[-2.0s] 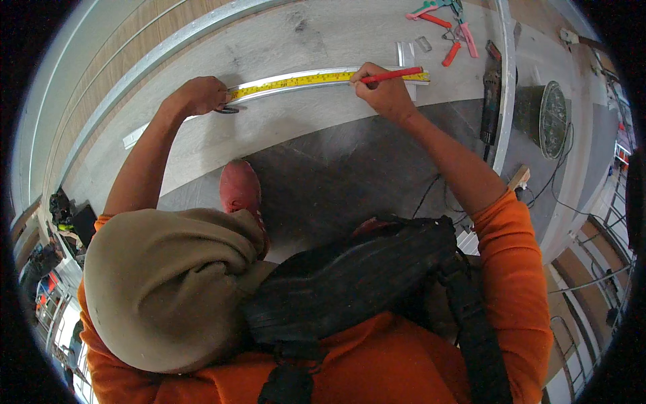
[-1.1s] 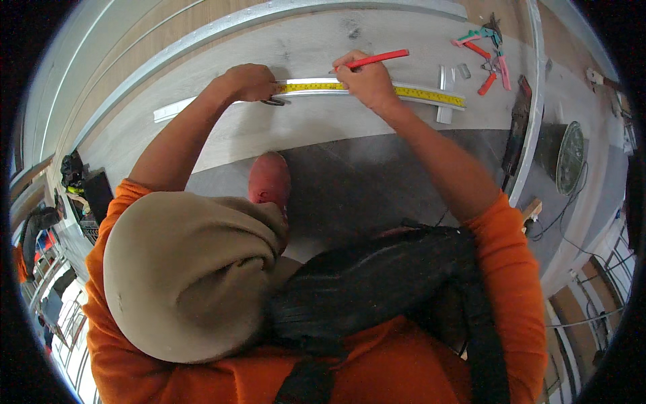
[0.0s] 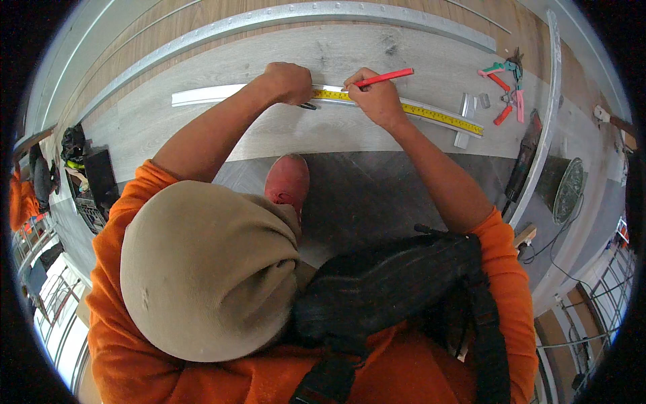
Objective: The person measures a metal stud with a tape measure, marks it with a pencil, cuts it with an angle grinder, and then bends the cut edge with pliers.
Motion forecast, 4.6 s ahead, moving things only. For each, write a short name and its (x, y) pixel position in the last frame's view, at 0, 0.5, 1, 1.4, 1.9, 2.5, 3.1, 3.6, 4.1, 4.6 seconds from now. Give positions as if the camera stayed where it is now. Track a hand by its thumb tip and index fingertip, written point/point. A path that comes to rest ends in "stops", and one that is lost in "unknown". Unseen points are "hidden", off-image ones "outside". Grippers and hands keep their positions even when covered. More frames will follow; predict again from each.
tape measure with yellow blade: (337, 96) (335, 96) (334, 95) (334, 96) (341, 96) (332, 94) (331, 94) (351, 96) (338, 96) (396, 106)
red carpenter pencil: (381, 78) (377, 80) (377, 82) (376, 82) (389, 83) (374, 102) (372, 103) (405, 84) (381, 83) (372, 85)
right hand: (349, 88)/(350, 86) (346, 89)/(346, 86) (346, 90)/(346, 87) (347, 90)/(346, 85) (352, 86)/(353, 84) (345, 104)/(348, 100) (343, 105)/(345, 101) (371, 83)/(368, 81) (349, 89)/(349, 85) (343, 87)/(345, 84)

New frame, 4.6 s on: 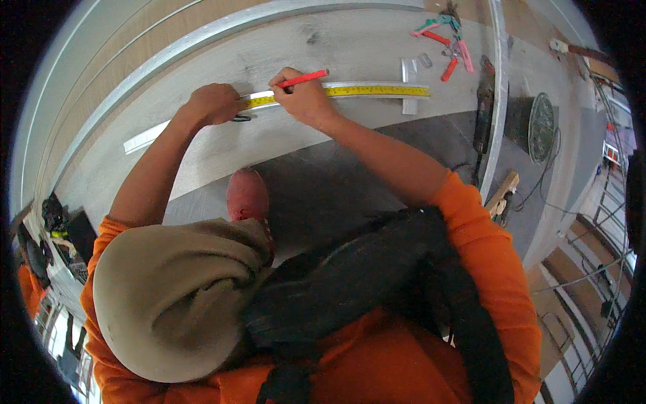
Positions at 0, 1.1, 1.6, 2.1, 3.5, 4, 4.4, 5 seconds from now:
tape measure with yellow blade: (333, 92) (301, 94) (294, 94) (282, 96) (331, 90) (300, 92) (304, 92) (282, 96)
red carpenter pencil: (301, 79) (350, 62) (335, 73) (311, 102) (287, 120) (325, 81) (354, 59) (321, 68)
right hand: (273, 90)/(274, 86) (315, 68)/(312, 63) (301, 76)/(295, 72) (289, 90)/(279, 86) (273, 105)/(265, 94) (302, 73)/(297, 64) (317, 59)/(315, 52) (288, 87)/(290, 85)

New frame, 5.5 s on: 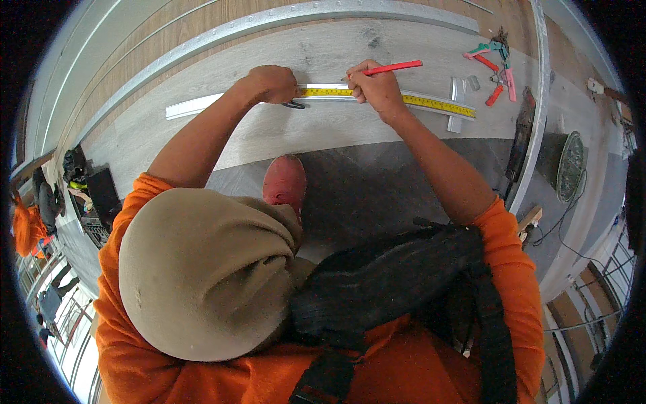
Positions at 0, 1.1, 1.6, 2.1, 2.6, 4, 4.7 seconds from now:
tape measure with yellow blade: (342, 93) (331, 94) (332, 93) (333, 93) (363, 93) stops
red carpenter pencil: (388, 68) (372, 76) (372, 76) (374, 74) (451, 56) (451, 106) (449, 105)
right hand: (348, 76)/(347, 77) (342, 86)/(343, 84) (343, 83)/(342, 83) (342, 84)/(342, 84) (418, 53)/(413, 52) (421, 104)/(422, 101) (421, 105)/(421, 102)

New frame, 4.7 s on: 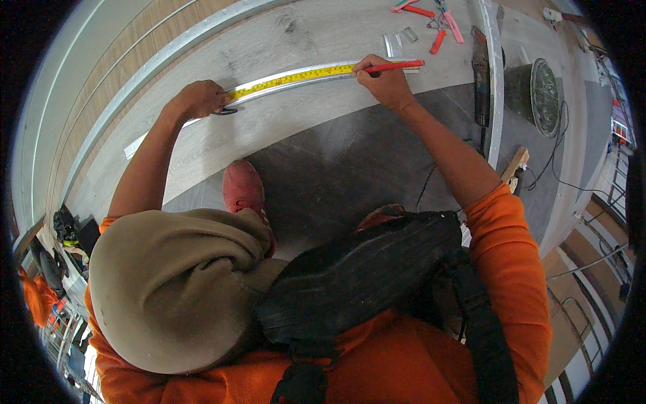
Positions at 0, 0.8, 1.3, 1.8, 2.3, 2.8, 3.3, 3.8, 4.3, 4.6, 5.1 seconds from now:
tape measure with yellow blade: (301, 76) (301, 76) (307, 76) (304, 77) (303, 76) (302, 76) (295, 81) (280, 85) (280, 85) (280, 84) (274, 86)
red carpenter pencil: (391, 66) (389, 64) (394, 64) (393, 61) (399, 55) (458, 19) (330, 45) (313, 51) (312, 54) (310, 53) (305, 54)
left hand: (232, 97)/(221, 102) (225, 102)/(216, 105) (228, 101)/(222, 103) (223, 107)/(221, 103) (226, 103)/(219, 104) (224, 104)/(219, 106) (232, 100)/(221, 105) stops
right hand: (360, 74)/(360, 71) (357, 73)/(357, 70) (358, 74)/(360, 71) (359, 72)/(361, 70) (364, 69)/(367, 72) (433, 13)/(426, 16) (299, 61)/(296, 59) (285, 72)/(285, 71) (283, 74)/(283, 72) stops

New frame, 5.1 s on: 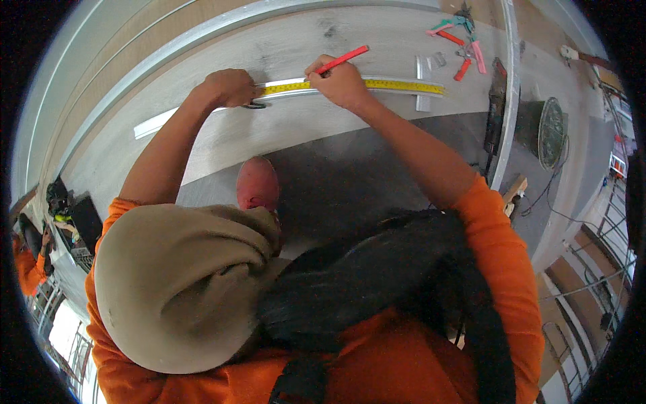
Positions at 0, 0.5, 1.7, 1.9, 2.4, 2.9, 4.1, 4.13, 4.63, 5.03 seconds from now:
tape measure with yellow blade: (301, 86) (300, 86) (309, 86) (307, 86) (316, 86) (348, 85) (273, 98) stops
red carpenter pencil: (339, 61) (339, 61) (351, 60) (349, 59) (343, 62) (451, 32) (433, 70) (433, 70) (417, 60) (379, 49)
left hand: (259, 93)/(243, 98) (256, 93)/(244, 96) (256, 93)/(236, 104) (255, 94)/(237, 104) (255, 93)/(238, 103) (259, 92)/(250, 97) (195, 112)/(182, 120) (195, 112)/(181, 120) (197, 113)/(180, 121) (203, 111)/(187, 120)
right hand: (310, 76)/(311, 73) (312, 75)/(311, 73) (315, 74)/(316, 73) (314, 74)/(314, 72) (320, 57)/(311, 54) (418, 7)/(403, 10) (403, 64)/(395, 66) (402, 64)/(395, 66) (387, 53)/(377, 60) (340, 52)/(334, 51)

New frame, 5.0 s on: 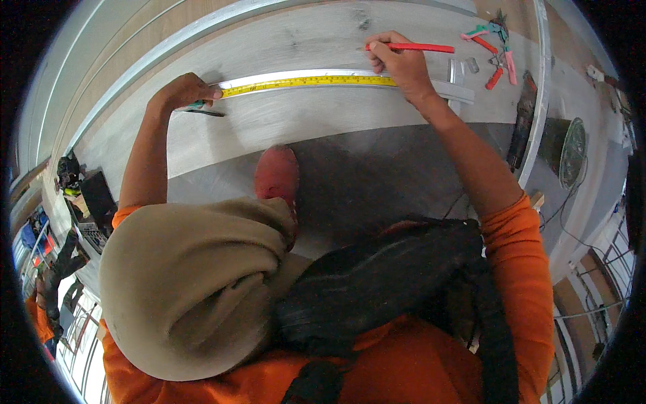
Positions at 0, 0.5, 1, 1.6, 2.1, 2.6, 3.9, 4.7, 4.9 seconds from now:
tape measure with yellow blade: (298, 82) (298, 83) (297, 83) (297, 84) (297, 90) (294, 100) stops
red carpenter pencil: (412, 46) (367, 55) (363, 58) (364, 61) (374, 58) (366, 69) (356, 71) (369, 67) (407, 49)
left hand: (224, 95)/(207, 104) (223, 99)/(205, 105) (224, 99)/(207, 105) (225, 97)/(206, 105) (221, 102)/(207, 106) (220, 103)/(207, 104) (219, 103)/(208, 104) (219, 102)/(208, 103) (215, 111)/(205, 103)
right hand: (371, 45)/(366, 45) (333, 67)/(333, 65) (332, 71)/(332, 68) (331, 72)/(333, 68) (337, 65)/(337, 63) (333, 81)/(334, 78) (324, 83)/(323, 79) (336, 74)/(335, 71) (367, 51)/(362, 49)

